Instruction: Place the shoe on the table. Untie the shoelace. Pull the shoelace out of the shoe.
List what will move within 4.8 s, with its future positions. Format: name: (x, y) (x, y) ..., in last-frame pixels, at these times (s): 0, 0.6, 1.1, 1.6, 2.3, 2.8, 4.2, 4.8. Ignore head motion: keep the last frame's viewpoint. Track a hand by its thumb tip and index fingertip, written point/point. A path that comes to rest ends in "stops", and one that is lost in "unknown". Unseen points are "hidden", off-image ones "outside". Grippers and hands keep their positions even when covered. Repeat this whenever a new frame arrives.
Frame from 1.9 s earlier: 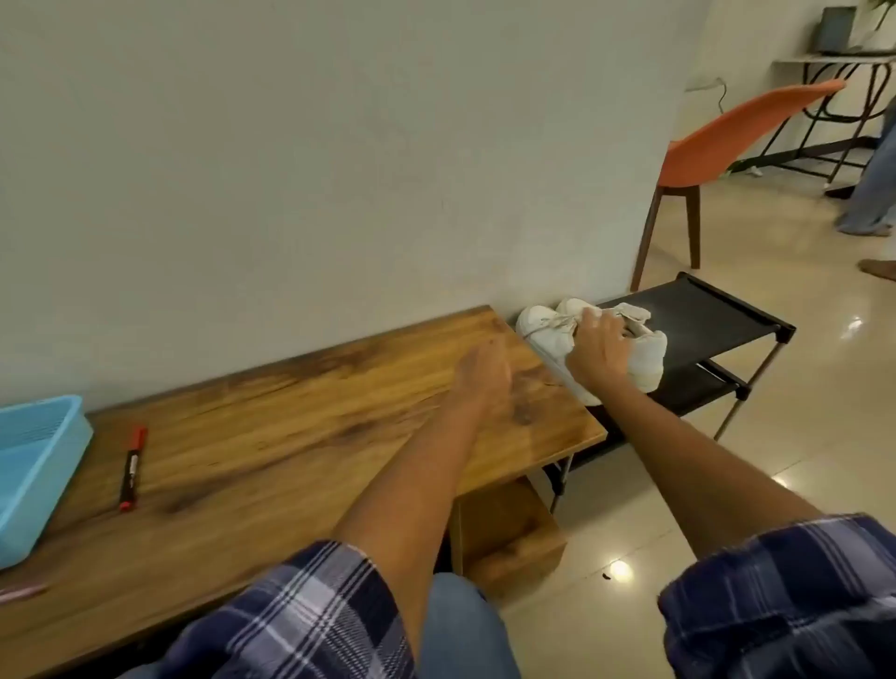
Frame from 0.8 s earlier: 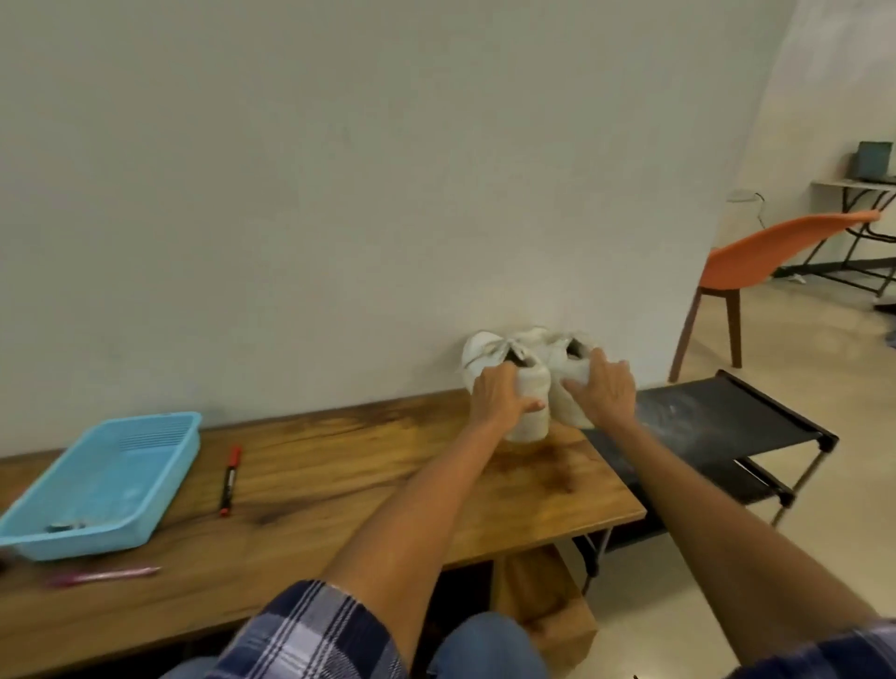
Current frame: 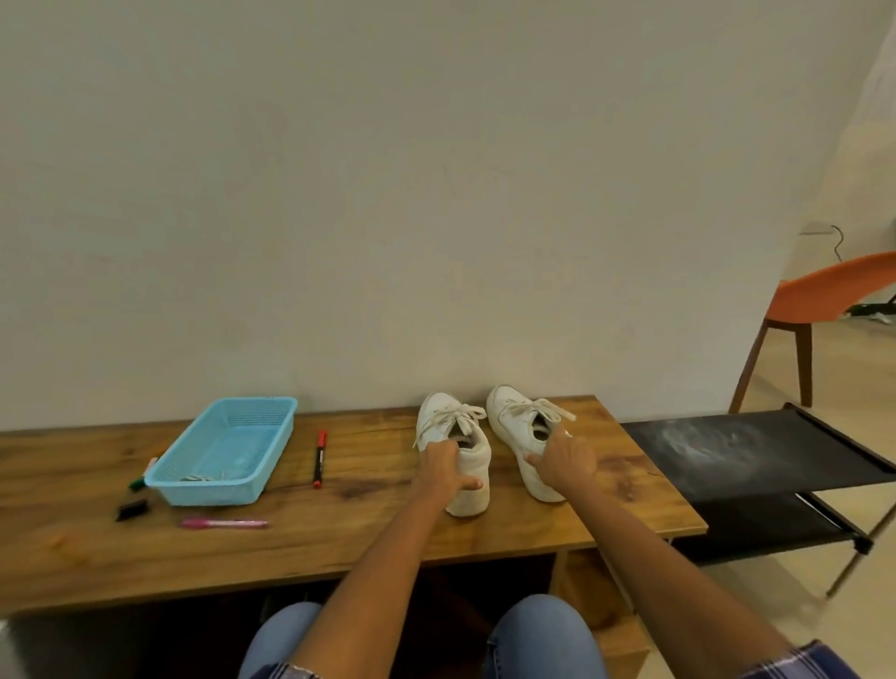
white shoelace: (452, 419) (459, 416) (462, 407) (455, 414) (461, 414) (454, 382) (374, 448) (370, 446)
left hand: (484, 474)/(456, 460) (458, 426)/(439, 418) (462, 428)/(454, 417) (458, 425)/(450, 426) (445, 405)/(447, 423) (447, 336)/(448, 339) (448, 411)/(443, 427) (439, 410)/(443, 419)
right hand: (525, 448)/(559, 421) (481, 427)/(481, 430) (490, 344)/(488, 333) (452, 403)/(461, 412) (465, 424)/(472, 423) (481, 359)/(482, 370) (482, 450)/(480, 449) (460, 406)/(464, 407)

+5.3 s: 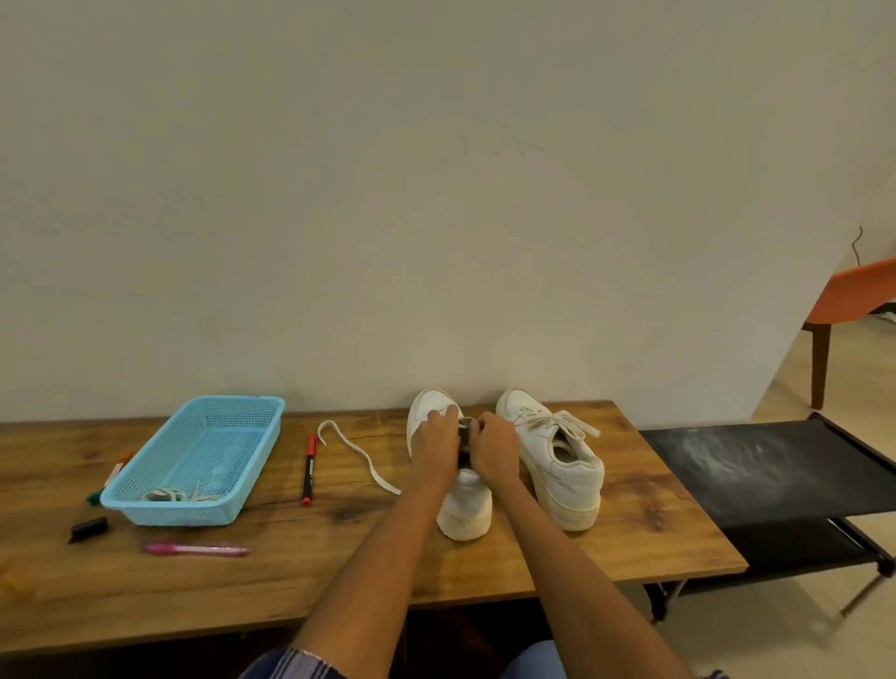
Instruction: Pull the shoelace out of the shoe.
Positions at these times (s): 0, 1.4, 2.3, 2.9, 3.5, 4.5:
white shoelace: (367, 461) (368, 458) (430, 417) (364, 462) stops
left hand: (455, 419)/(452, 408) (457, 416)/(454, 424) (423, 384)/(441, 390) (418, 414)/(401, 424) (427, 424)/(432, 439) (431, 429)/(435, 441)
right hand: (480, 416)/(478, 433) (477, 419)/(477, 433) (477, 418)/(485, 415) (474, 417)/(474, 414) (458, 430)/(460, 415) (447, 440)/(452, 424)

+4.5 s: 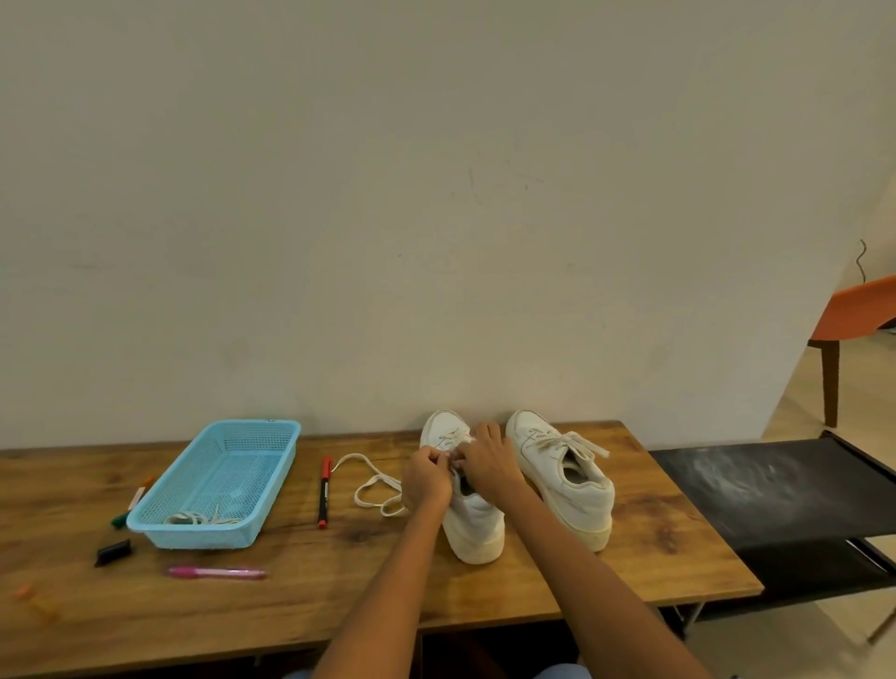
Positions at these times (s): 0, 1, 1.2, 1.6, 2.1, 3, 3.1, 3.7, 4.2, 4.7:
white shoelace: (378, 486) (389, 497) (387, 496) (473, 454) (387, 496) (393, 496) (392, 495) (386, 489) stops
left hand: (442, 451)/(446, 462) (444, 451)/(447, 461) (441, 452)/(446, 462) (444, 452)/(446, 464) (442, 450)/(444, 463) (427, 447)/(425, 453) (443, 436)/(432, 429) (421, 420)/(440, 423) (466, 443)/(456, 443) (434, 417)/(440, 420)
right hand: (458, 462)/(463, 446) (472, 428)/(470, 414) (458, 444)/(461, 439) (508, 393)/(507, 406) (477, 467)/(485, 475) (486, 438)/(487, 451) (485, 438)/(486, 451) (485, 442)/(485, 452) (484, 449)/(484, 451) (485, 440)/(486, 451)

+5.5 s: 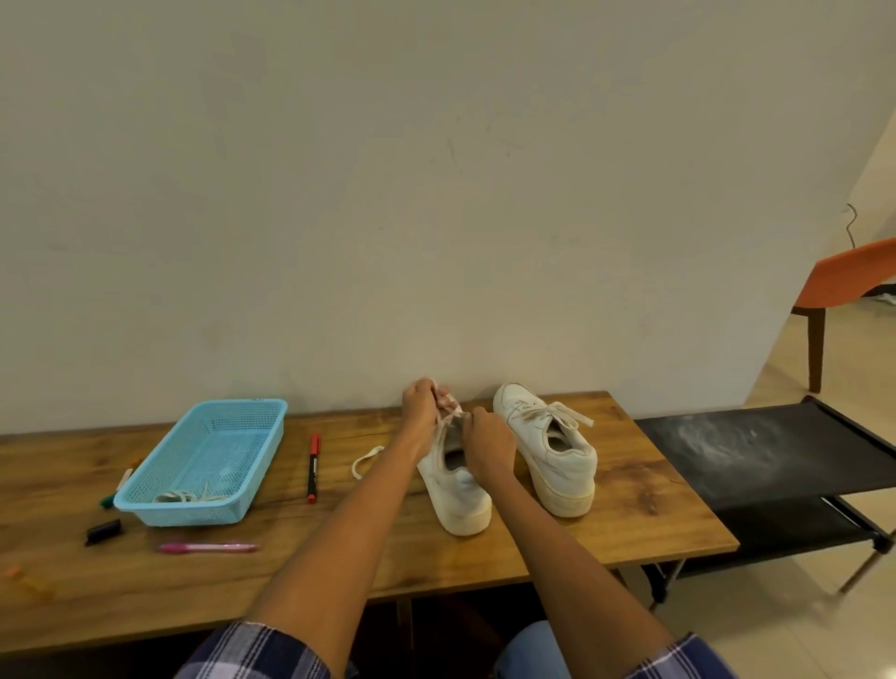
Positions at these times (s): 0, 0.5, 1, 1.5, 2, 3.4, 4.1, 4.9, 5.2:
white shoelace: (371, 461) (371, 461) (392, 472) (366, 474) (361, 476) (368, 478) stops
left hand: (430, 390)/(446, 392) (440, 390)/(446, 409) (423, 418)/(410, 438) (441, 419)/(429, 421) (431, 429)/(438, 439) (429, 430)/(437, 441) (429, 427)/(438, 441) (442, 407)/(447, 411) (416, 419)/(420, 417)
right hand: (473, 417)/(473, 426) (472, 419)/(472, 426) (471, 415)/(473, 422) (451, 429)/(450, 412) (482, 406)/(481, 399) (500, 392)/(507, 385) (485, 396)/(487, 411) (468, 427)/(467, 440) (469, 417)/(469, 429)

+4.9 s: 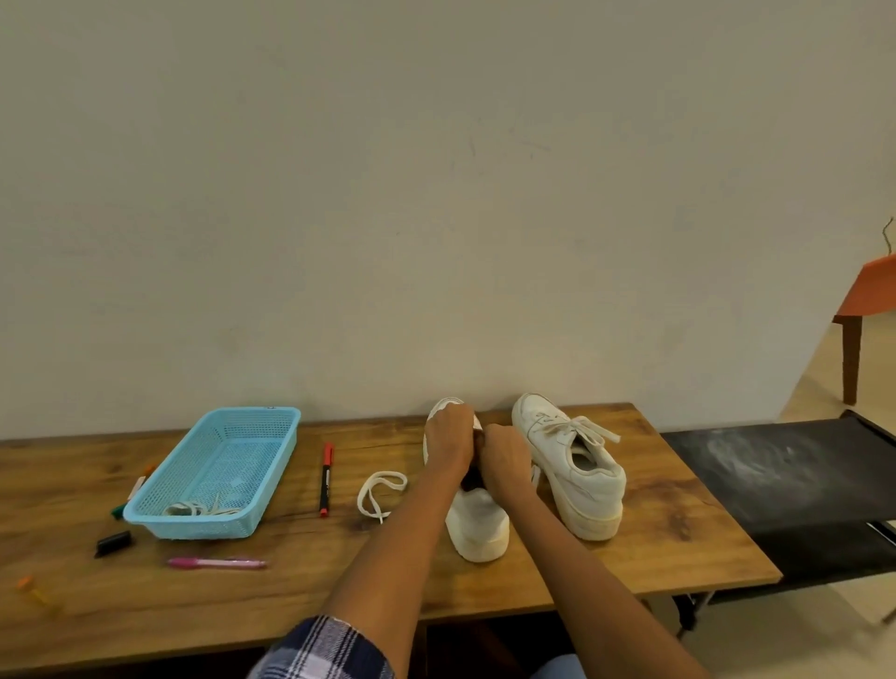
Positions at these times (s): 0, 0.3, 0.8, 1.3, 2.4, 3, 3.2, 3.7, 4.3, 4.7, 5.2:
white shoelace: (382, 493) (384, 495) (379, 490) (380, 490) (426, 479) (428, 478) (377, 486) (383, 486) (385, 480) (424, 492) (395, 484)
left hand: (460, 420)/(464, 424) (432, 431)/(437, 429) (462, 423)/(457, 434) (433, 407)/(448, 408) (430, 376)/(435, 383) (429, 409)/(440, 420) (477, 429)/(463, 443) (420, 406)/(431, 418) (479, 427)/(457, 445) (467, 405)/(463, 422) (463, 412)/(472, 419)

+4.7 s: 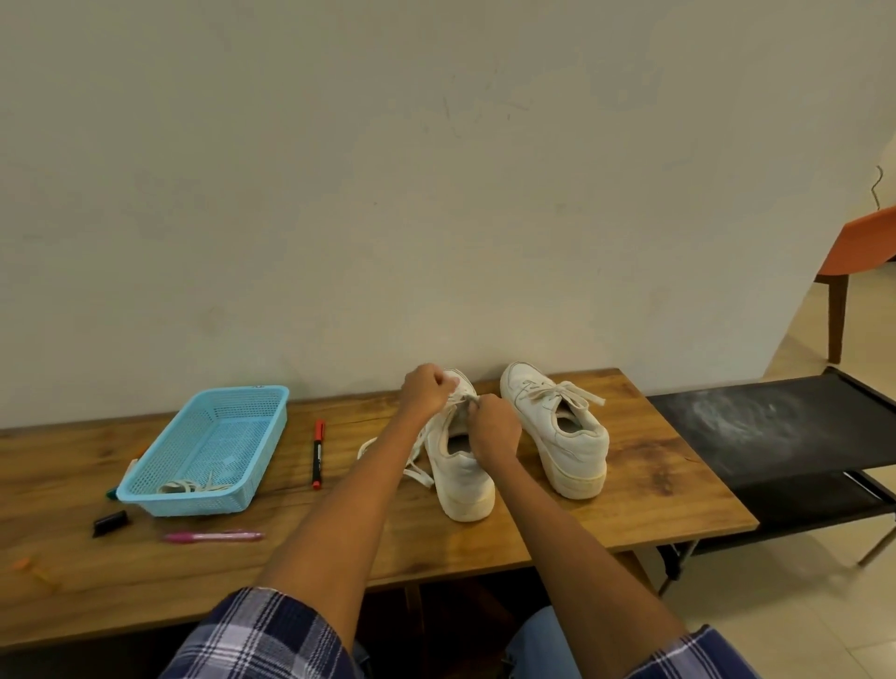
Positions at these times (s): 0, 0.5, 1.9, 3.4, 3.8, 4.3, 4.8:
white shoelace: (413, 461) (384, 454) (383, 459) stops
left hand: (453, 375)/(449, 391) (449, 382)/(458, 389) (433, 405)/(442, 422) stops
right hand: (477, 401)/(477, 413) (481, 403)/(479, 415) (473, 389)/(468, 386) (451, 394)/(457, 396) (450, 390)/(456, 388) (458, 388)/(463, 392) (472, 377)/(474, 379)

